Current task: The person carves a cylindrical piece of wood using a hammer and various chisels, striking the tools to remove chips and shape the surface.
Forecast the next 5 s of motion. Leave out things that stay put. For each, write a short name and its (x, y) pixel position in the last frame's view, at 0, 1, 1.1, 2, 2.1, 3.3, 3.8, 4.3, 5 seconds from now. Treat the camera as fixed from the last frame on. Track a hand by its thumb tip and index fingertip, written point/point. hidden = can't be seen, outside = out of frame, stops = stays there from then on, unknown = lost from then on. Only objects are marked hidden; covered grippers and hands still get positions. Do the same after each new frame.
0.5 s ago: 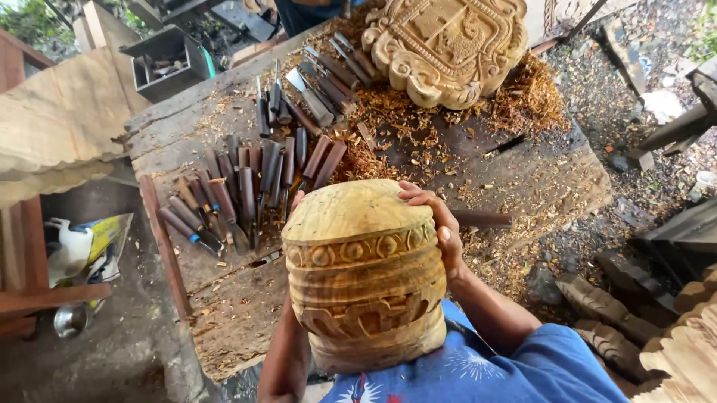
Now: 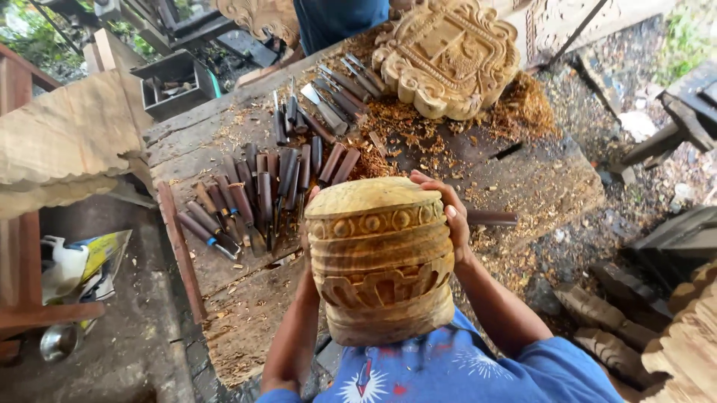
carved wooden cylinder: (381, 260) (350, 276) (355, 270) (362, 269) (362, 269) (362, 267) (375, 292) stops
dark hammer with wooden handle: (488, 218) (488, 218) (488, 218) (488, 218) (488, 218) (488, 218) (485, 234) (510, 182) (431, 156)
chisel with dark brown handle: hidden hidden hidden hidden hidden hidden (218, 176) (304, 224) (225, 238)
left hand: (313, 195)/(351, 192) (256, 217)/(248, 215) (264, 217)/(252, 215) (327, 204)/(318, 205) (327, 203)/(317, 204) (264, 210)/(251, 212) (199, 186)/(227, 157) (286, 232)/(324, 200) (220, 245)/(229, 208)
right hand: (451, 208)/(422, 187) (447, 228)/(452, 214) (446, 227)/(451, 212) (446, 231)/(455, 204) (446, 231)/(455, 204) (447, 227)/(453, 212) (452, 222)/(466, 210) (478, 182)/(497, 169) (402, 153)/(435, 124)

